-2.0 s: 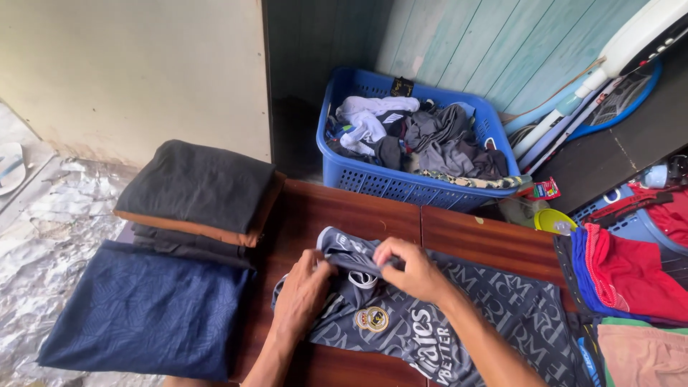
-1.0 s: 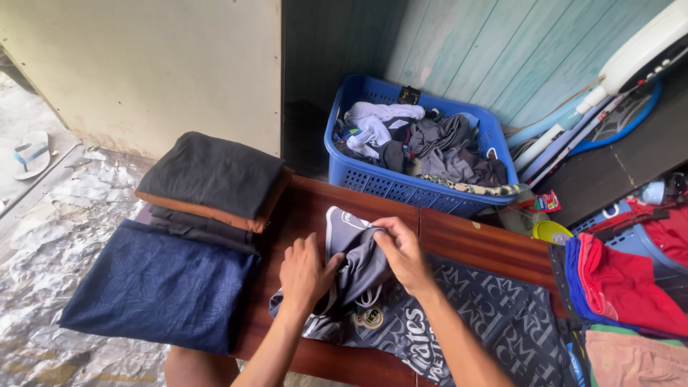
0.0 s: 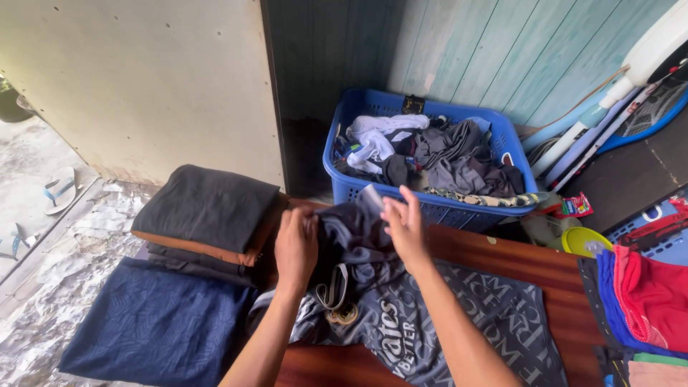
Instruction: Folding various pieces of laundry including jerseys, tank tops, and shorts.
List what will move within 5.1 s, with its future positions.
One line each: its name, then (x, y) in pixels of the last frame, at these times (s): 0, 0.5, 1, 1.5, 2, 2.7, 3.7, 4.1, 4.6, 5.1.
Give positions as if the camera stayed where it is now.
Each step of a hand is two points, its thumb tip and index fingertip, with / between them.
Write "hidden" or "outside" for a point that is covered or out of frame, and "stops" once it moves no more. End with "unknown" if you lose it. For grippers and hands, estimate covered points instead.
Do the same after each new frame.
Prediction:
dark gray patterned soccer jersey: (409, 312) (426, 333) (420, 335) (428, 353) (439, 361) (463, 208) (419, 310) (399, 320) (407, 310) (412, 307)
left hand: (319, 222)/(315, 216) (324, 291)/(321, 266) (344, 215)/(347, 200) (338, 298)/(324, 263) (354, 235)/(345, 230) (322, 94)/(305, 76) (355, 243)/(345, 213) (330, 287)/(318, 252) (329, 318)/(317, 279) (325, 297)/(313, 265)
right hand: (392, 206)/(395, 195) (420, 300)/(419, 271) (375, 232)/(385, 234) (457, 316)/(463, 291) (535, 328)/(538, 304) (625, 257)/(640, 242) (545, 310)/(568, 290) (510, 367)/(527, 331) (489, 342)/(506, 317) (353, 197)/(359, 195)

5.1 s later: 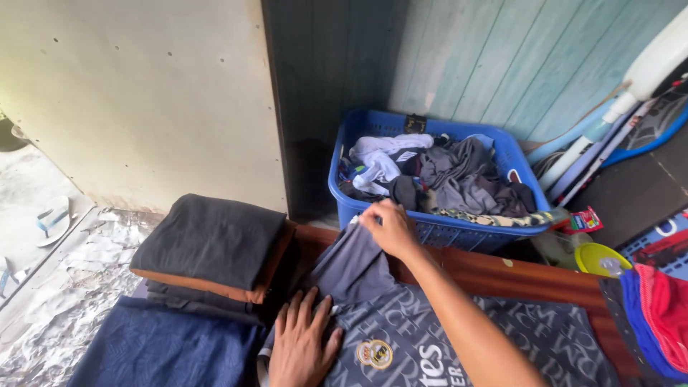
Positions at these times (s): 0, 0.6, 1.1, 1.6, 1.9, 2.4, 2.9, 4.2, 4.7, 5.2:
dark gray patterned soccer jersey: (430, 339) (425, 352) (446, 352) (479, 371) (492, 362) (509, 369) (473, 349) (474, 329) (464, 336) (461, 349)
left hand: (339, 331)/(325, 296) (337, 331)/(319, 296) (329, 306)/(286, 296) (367, 289)/(352, 273) (444, 276)/(436, 269) (420, 316)/(421, 286) outside/(418, 364) (423, 314)/(410, 322) (464, 321)/(455, 295) (443, 289)/(402, 281)
right hand: (362, 222)/(368, 221) (357, 241)/(368, 227) (350, 357)/(363, 312) (412, 301)/(390, 283) (538, 319)/(506, 316) (470, 355)/(493, 328) outside (514, 347)/(533, 339) (479, 323)/(488, 300) (487, 324)/(505, 304)

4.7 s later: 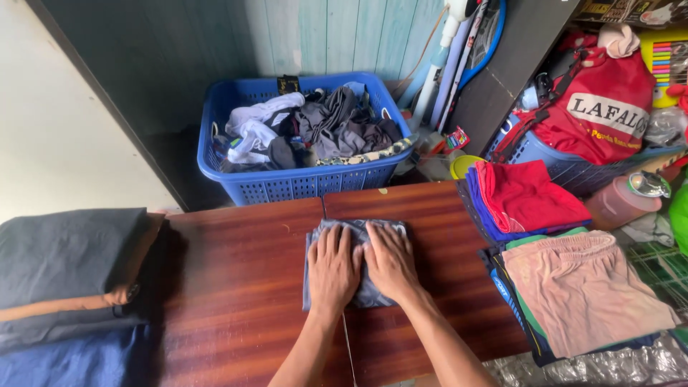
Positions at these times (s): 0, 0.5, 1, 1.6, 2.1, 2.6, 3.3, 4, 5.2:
dark gray patterned soccer jersey: (358, 261) (366, 274) (373, 227) (365, 260) (360, 269) (360, 266) (386, 282) (371, 280) (447, 240)
left hand: (350, 248)/(340, 229) (336, 228)/(301, 234) (344, 235)/(331, 193) (327, 281)/(330, 269) (321, 238)/(311, 244) (316, 234)/(305, 235) (337, 235)/(326, 225) (331, 267)/(316, 246) (407, 220)/(386, 196)
right hand: (370, 246)/(375, 224) (384, 245)/(397, 222) (405, 229)/(397, 200) (400, 289)/(399, 283) (395, 254)/(395, 243) (389, 250)/(399, 226) (429, 232)/(424, 232) (414, 273)/(417, 281) (478, 232)/(492, 218)

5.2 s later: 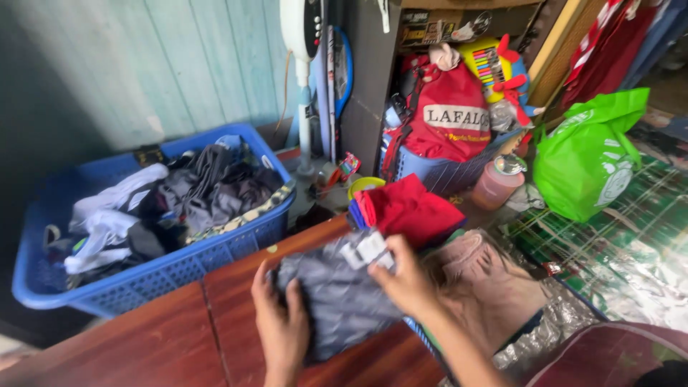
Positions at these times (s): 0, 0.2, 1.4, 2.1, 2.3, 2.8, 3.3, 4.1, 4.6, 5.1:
dark gray patterned soccer jersey: (335, 292) (403, 212) (408, 225) (420, 207) stops
white tank top: (116, 196) (116, 196) (116, 196) (116, 196) (116, 196) (84, 205) (109, 198) (109, 198) (55, 192) (89, 216)
gray garment: (212, 188) (212, 188) (212, 188) (212, 188) (212, 188) (212, 188) (208, 192) (181, 203) (160, 231) (160, 231)
small black garment: (145, 239) (145, 239) (145, 239) (145, 239) (150, 246) (41, 210) (128, 245) hidden hidden hidden
left hand: (293, 283)/(266, 263) (359, 209)/(330, 188) (373, 244)/(364, 221) (164, 243)/(122, 218) (133, 245)/(131, 243) (14, 215)/outside (117, 263)/(98, 241) (105, 240)/(61, 222) outside (25, 199)/outside
right hand: (371, 268)/(380, 250) (424, 189)/(437, 166) (407, 217)/(412, 199) (209, 226)/(209, 201) (213, 226)/(216, 203) (211, 226)/(213, 205) (227, 213)/(217, 193) (202, 245)/(184, 240) (103, 230)/(113, 186) (181, 131)/(180, 121)

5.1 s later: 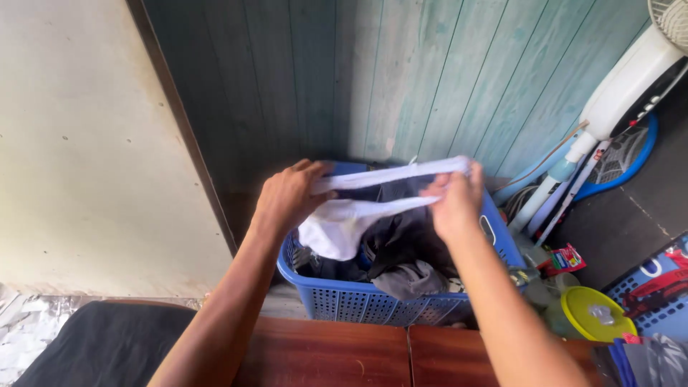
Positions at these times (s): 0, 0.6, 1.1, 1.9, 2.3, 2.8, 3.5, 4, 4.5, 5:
white tank top: (349, 215) (398, 320) outside (418, 383) (525, 346) outside outside outside outside outside
left hand: (332, 189)/(327, 151) (354, 260)/(359, 234) (329, 276)/(355, 281) (331, 302)/(342, 286) (364, 243)/(373, 223) outside/(247, 350) outside (308, 372)/(310, 367) outside (301, 378)/(306, 372)
right hand: (452, 171)/(455, 162) (535, 261)/(521, 240) (533, 276)/(513, 269) (515, 370)/(514, 355) (665, 323)/(685, 284) outside outside outside outside outside

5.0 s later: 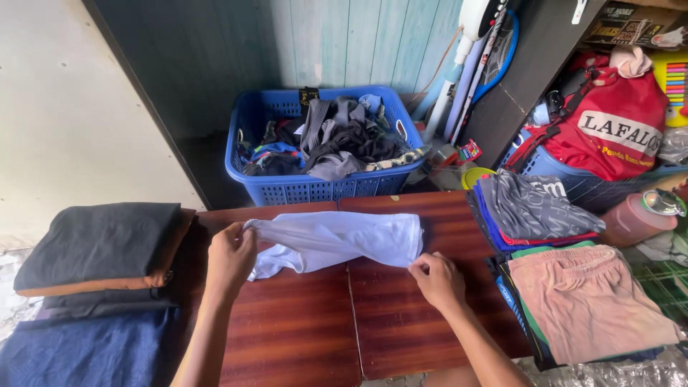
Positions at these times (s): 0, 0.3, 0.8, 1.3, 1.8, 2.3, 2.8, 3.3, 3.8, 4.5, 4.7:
white tank top: (333, 239) (342, 212) (360, 188) (349, 276) (348, 286) (343, 272) (335, 254) (350, 259) (360, 275) (358, 286) (349, 280)
left hand: (250, 229)/(255, 230) (224, 164)/(235, 179) (222, 129)/(218, 152) (253, 301)/(250, 302) (275, 283)/(271, 281) (265, 240)/(248, 251) (264, 285)/(238, 277) (271, 293)/(259, 292) (250, 300)/(252, 309) (228, 246)/(233, 254) (203, 222)/(221, 233)
right hand: (411, 266)/(418, 268) (463, 181)/(458, 185) (470, 140)/(475, 132) (446, 284)/(446, 281) (424, 268)/(434, 267) (443, 208)/(446, 207) (411, 264)/(425, 256) (442, 241)/(452, 232) (473, 265)/(479, 252) (401, 296)/(408, 269) (393, 293)/(402, 266)

